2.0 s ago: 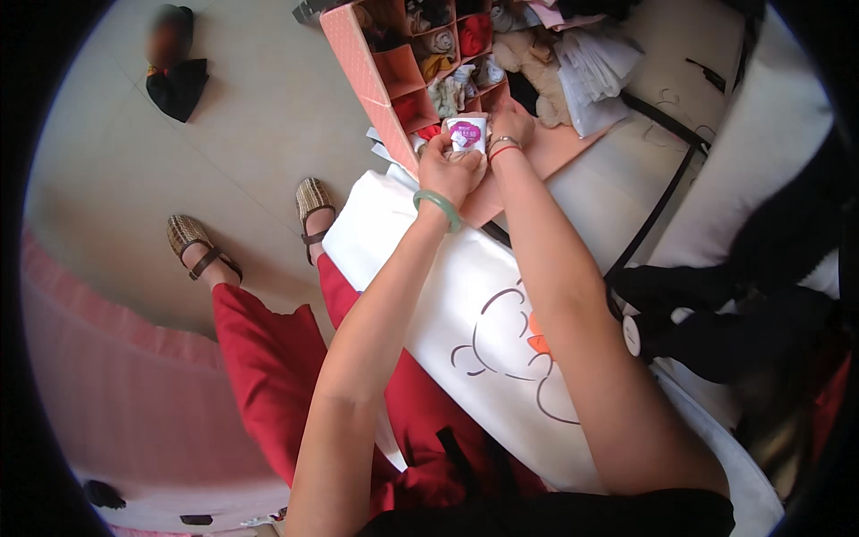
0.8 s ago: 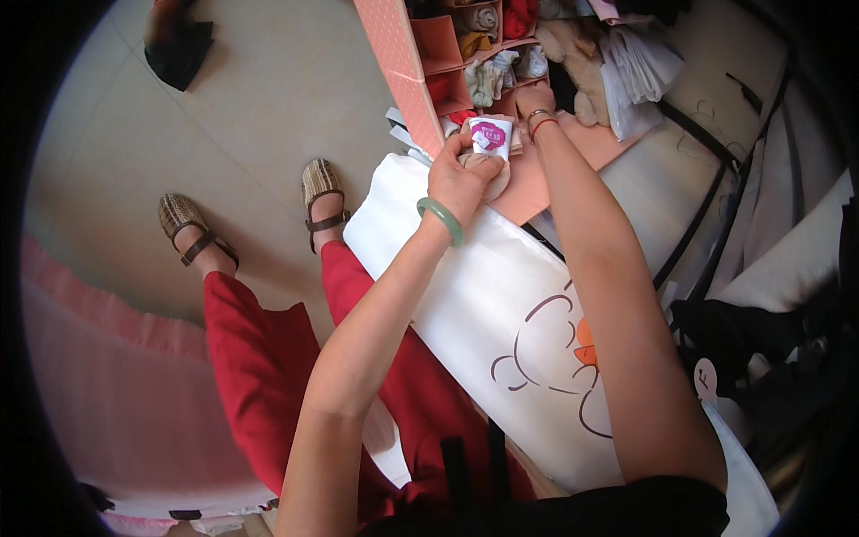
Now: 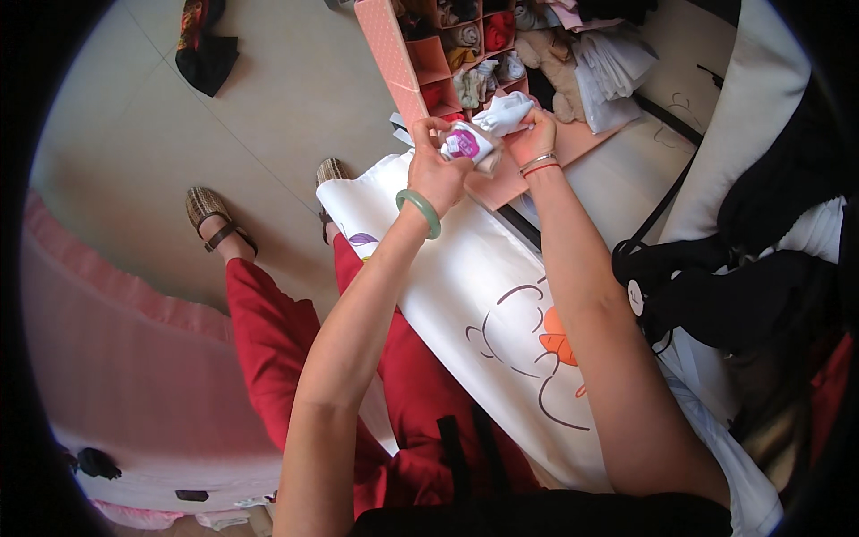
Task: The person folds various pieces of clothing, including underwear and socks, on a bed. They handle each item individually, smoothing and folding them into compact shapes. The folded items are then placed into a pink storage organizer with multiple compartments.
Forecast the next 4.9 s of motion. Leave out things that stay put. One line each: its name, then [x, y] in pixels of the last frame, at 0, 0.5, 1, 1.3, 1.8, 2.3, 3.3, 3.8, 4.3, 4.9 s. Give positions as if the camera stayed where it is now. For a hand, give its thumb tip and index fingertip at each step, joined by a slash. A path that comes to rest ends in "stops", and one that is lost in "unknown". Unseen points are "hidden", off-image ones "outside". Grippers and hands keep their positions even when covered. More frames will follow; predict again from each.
beige stocking bundle with purple and white label: [467, 145] [420, 162] [389, 174] [382, 182] [330, 188] [312, 181] [327, 167] [317, 175] [321, 193] [299, 190]
small rolled beige stockings: hidden [427, 90] [385, 91] [361, 100] [310, 118] [293, 121] [190, 107] stops
white ankle sock: [507, 111] [445, 120] [409, 126] [389, 126] [395, 110] [371, 106] [299, 107] [312, 103] [341, 115] [295, 127]
white ankle sock: [502, 115] [442, 124] [407, 131] [390, 131] [394, 115] [358, 93] [279, 108] [278, 90] [247, 66] [247, 66]
left hand: [462, 162]/[443, 128] [415, 181]/[413, 114] [374, 185]/[378, 129] [350, 151]/[357, 138] [290, 142]/[329, 135] [267, 145]/[325, 145] [293, 141]/[274, 117] [276, 136]/[291, 124] [292, 158]/[311, 143] [267, 161]/[273, 146]
right hand: [522, 114]/[514, 92] [464, 98]/[459, 85] [421, 92]/[419, 87] [398, 94]/[394, 101] [405, 61]/[398, 63] [364, 57]/[330, 59] [311, 93]/[306, 80] [326, 99]/[308, 89] [341, 86]/[328, 84] [370, 93]/[355, 95]

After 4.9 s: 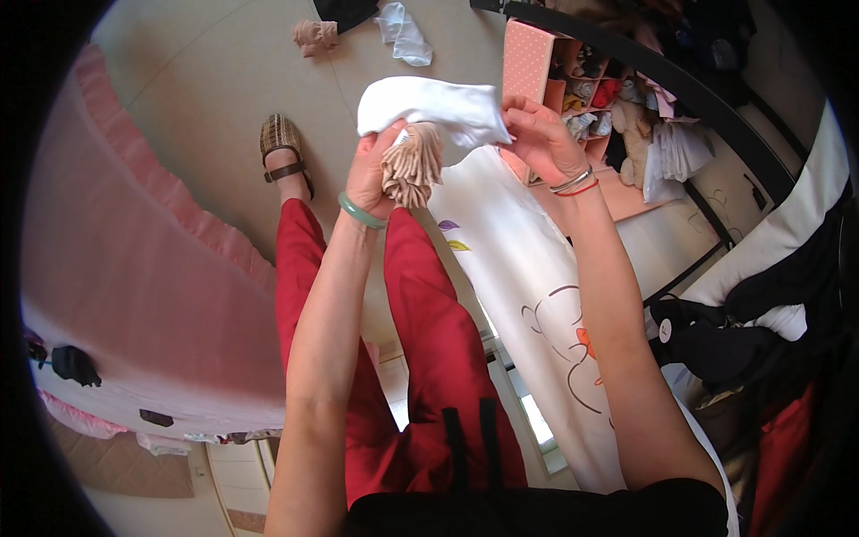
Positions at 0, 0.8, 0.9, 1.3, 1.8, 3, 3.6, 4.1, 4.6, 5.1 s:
beige stocking bundle with purple and white label: [412, 161] [389, 174] [386, 173] [383, 176] [374, 176] [355, 112] [387, 130] [403, 142] [439, 132] [413, 146]
white ankle sock: [432, 106] [413, 101] [413, 100] [421, 98] [414, 101] [389, 34] stops
left hand: [394, 123]/[398, 111] [355, 133]/[399, 130] [353, 136]/[378, 128] [355, 149]/[362, 131] [346, 147]/[351, 138] [314, 94]/[337, 88] [389, 139]/[367, 104] [411, 154]/[385, 117] [443, 147]/[429, 116] [426, 161]/[388, 103]
right hand: [517, 112]/[499, 105] [488, 86]/[478, 77] [498, 85]/[489, 77] [505, 89]/[500, 75] [494, 88]/[485, 77] [426, 82]/[434, 72] [402, 107]/[392, 101] [462, 102]/[443, 86] [468, 115]/[446, 89] [426, 128]/[400, 110]

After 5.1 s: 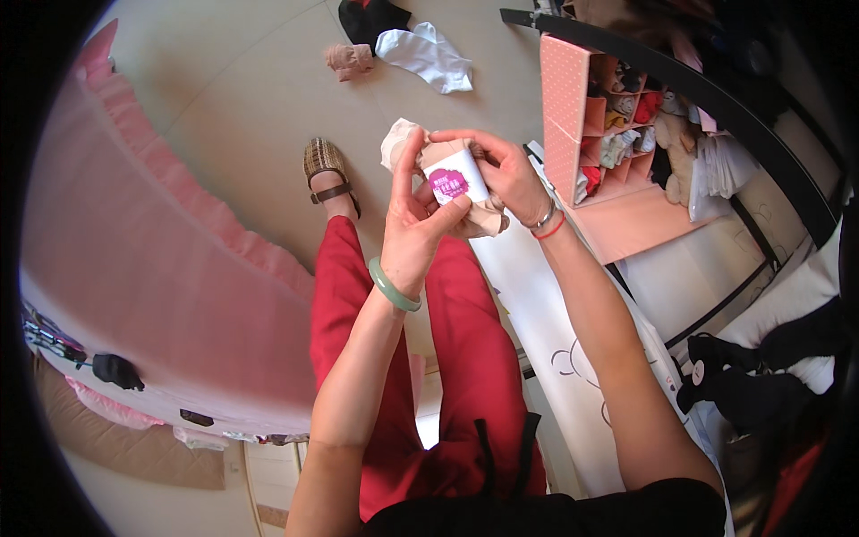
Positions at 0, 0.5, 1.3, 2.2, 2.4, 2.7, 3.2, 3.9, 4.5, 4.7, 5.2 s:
beige stocking bundle with purple and white label: [452, 180] [409, 125] [367, 46] [354, 71] stops
white ankle sock: [425, 58] [425, 58] [456, 93] [417, 192] [403, 190] [406, 182] [407, 179] [389, 182] [421, 208] [386, 168] [407, 162]
white ankle sock: [428, 35] [428, 35] [466, 73] [473, 157] [476, 153] [461, 195] [425, 132] [425, 192] [445, 196] [517, 219] [465, 274]
left hand: [465, 196]/[425, 135] [427, 124]/[403, 109] [389, 74]/[374, 74] [402, 190]/[410, 172] [397, 183]/[404, 169] [393, 180]/[410, 172] [394, 179]/[418, 168] [379, 176]/[413, 150] [387, 176]/[423, 154] [372, 176]/[400, 158] [378, 183]/[434, 155]
right hand: [466, 159]/[438, 140] [455, 56]/[451, 54] [471, 98]/[470, 82] [503, 154]/[495, 144] [511, 153]/[513, 130] [493, 184]/[489, 111] [478, 195]/[426, 145] [482, 175]/[488, 159] [506, 198]/[519, 187] [562, 195]/[580, 181] [465, 160]/[449, 123]

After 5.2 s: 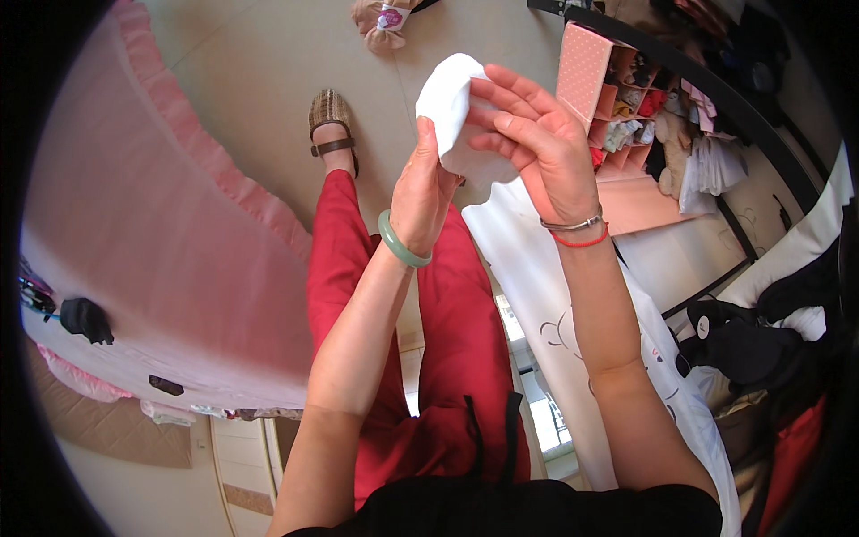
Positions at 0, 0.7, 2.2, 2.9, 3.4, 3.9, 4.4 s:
white ankle sock: [448, 101] [479, 122] [458, 173] [466, 171] [452, 116] [460, 143] [492, 171]
white ankle sock: [503, 208] [503, 208] [456, 117] [474, 119] [488, 110] [477, 132] [503, 153]
left hand: [417, 116]/[466, 104] [447, 120]/[480, 130] [414, 108]/[436, 102] [434, 110]/[449, 101] [451, 129]/[472, 117] [432, 115]/[468, 104] [474, 134]/[492, 129]
right hand: [513, 102]/[496, 71] [494, 124]/[495, 105] [526, 143]/[530, 132] [543, 116]/[532, 104] [504, 161]/[484, 146] [482, 203]/[472, 189] [523, 103]/[496, 120]

